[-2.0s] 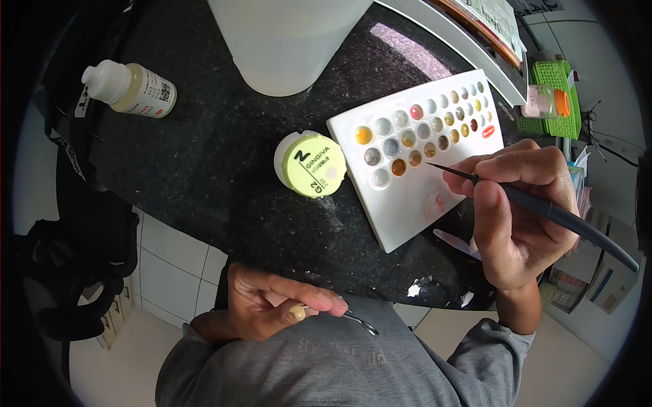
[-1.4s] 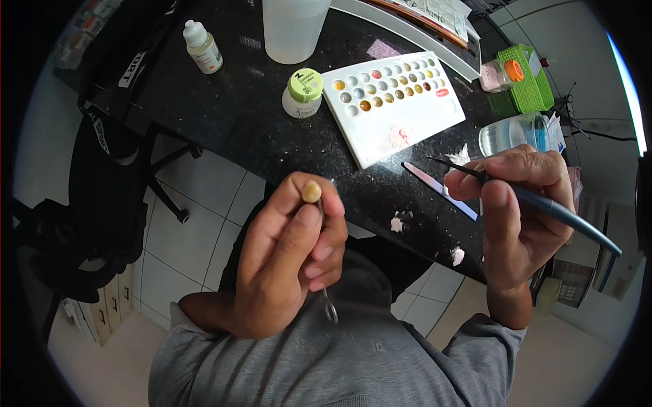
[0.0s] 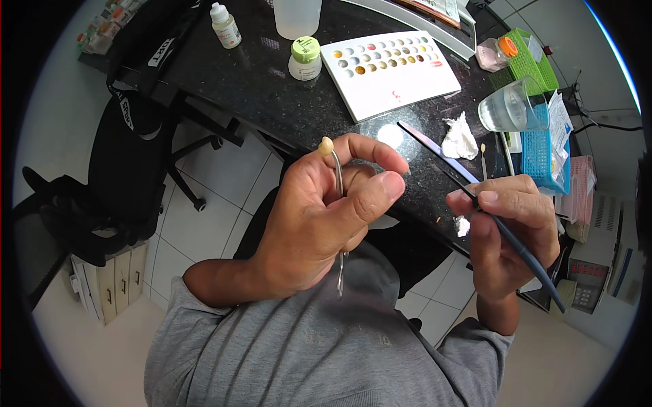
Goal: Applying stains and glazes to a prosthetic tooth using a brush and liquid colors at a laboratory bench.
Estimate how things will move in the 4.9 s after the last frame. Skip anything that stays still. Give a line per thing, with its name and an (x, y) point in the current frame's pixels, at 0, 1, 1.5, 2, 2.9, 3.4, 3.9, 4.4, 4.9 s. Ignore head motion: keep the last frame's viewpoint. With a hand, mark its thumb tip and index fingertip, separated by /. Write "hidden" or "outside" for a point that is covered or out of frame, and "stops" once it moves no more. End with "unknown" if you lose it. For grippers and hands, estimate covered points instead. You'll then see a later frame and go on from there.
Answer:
dark blue fine-tipped brush: (501, 228) (469, 59) (461, 75) (460, 78) (460, 78) (436, 210) (417, 216) stops
steel forceps with prosthetic tooth: (340, 209) (334, 220) (336, 226) (335, 216) (336, 217) (368, 217) stops
left hand: (392, 175)/(394, 167) (341, 206)/(351, 213) (328, 222)/(339, 214) (326, 207)/(339, 202) (327, 204)/(342, 203) (357, 187)/(376, 192) (346, 180)/(366, 191) stops
right hand: (468, 213)/(488, 192) (419, 60)/(418, 61) (410, 76)/(413, 69) (414, 77)/(414, 68) (414, 76)/(419, 67) (414, 217)/(436, 190) (390, 204)/(410, 195) (388, 206)/(408, 195) (387, 208)/(406, 197)

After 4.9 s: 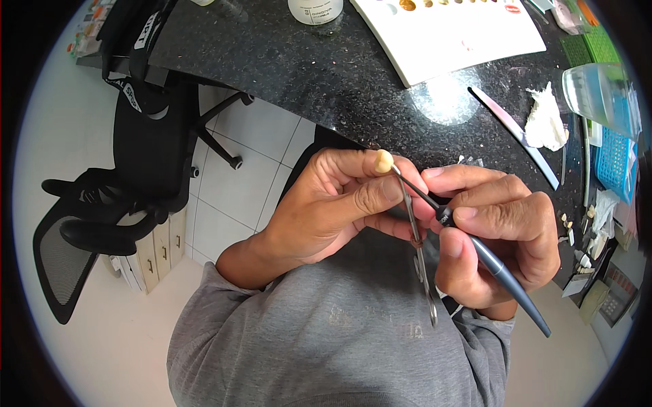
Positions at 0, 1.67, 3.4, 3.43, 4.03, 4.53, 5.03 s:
dark blue fine-tipped brush: (481, 249) (611, 106) (516, 223) (488, 218) (442, 222) stops
steel forceps with prosthetic tooth: (416, 235) (397, 218) (380, 205) (375, 202) stops
left hand: (392, 177)/(420, 186) (373, 179)/(402, 191) (362, 158)/(390, 168) (360, 159)/(387, 168) (354, 158)/(380, 163) (355, 163)/(383, 171) (355, 162)/(384, 163)
right hand: (445, 228)/(474, 216) (586, 77)/(581, 56) (525, 253)/(545, 186) (484, 235)/(516, 187) (401, 202)/(436, 185) (408, 207)/(441, 188) (406, 210)/(443, 189)

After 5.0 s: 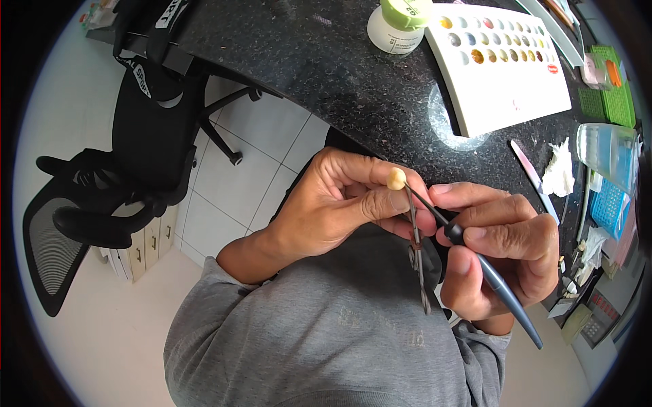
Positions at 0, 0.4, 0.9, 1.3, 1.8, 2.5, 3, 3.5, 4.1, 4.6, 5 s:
dark blue fine-tipped brush: (482, 263) (482, 269) (536, 266) (608, 138) (588, 128) (533, 274) (481, 268) (478, 267) (478, 269) (476, 271) (482, 275)
left hand: (403, 195)/(428, 198) (402, 195)/(426, 197) (405, 193)/(429, 198) (401, 204)/(422, 209) (403, 210)/(427, 215) (405, 191)/(432, 197) (402, 181)/(425, 191) (406, 184)/(423, 199) (406, 182)/(424, 194) (402, 184)/(424, 195) (403, 188)/(429, 192)
right hand: (454, 249)/(483, 234) (458, 254)/(484, 239) (535, 265)/(544, 216) (558, 99)/(562, 93) (527, 88)/(536, 79) (523, 272)/(537, 237) (456, 243)/(483, 229) (452, 246)/(482, 230) (452, 246)/(482, 230) (446, 249)/(477, 233) (451, 239)/(473, 236)

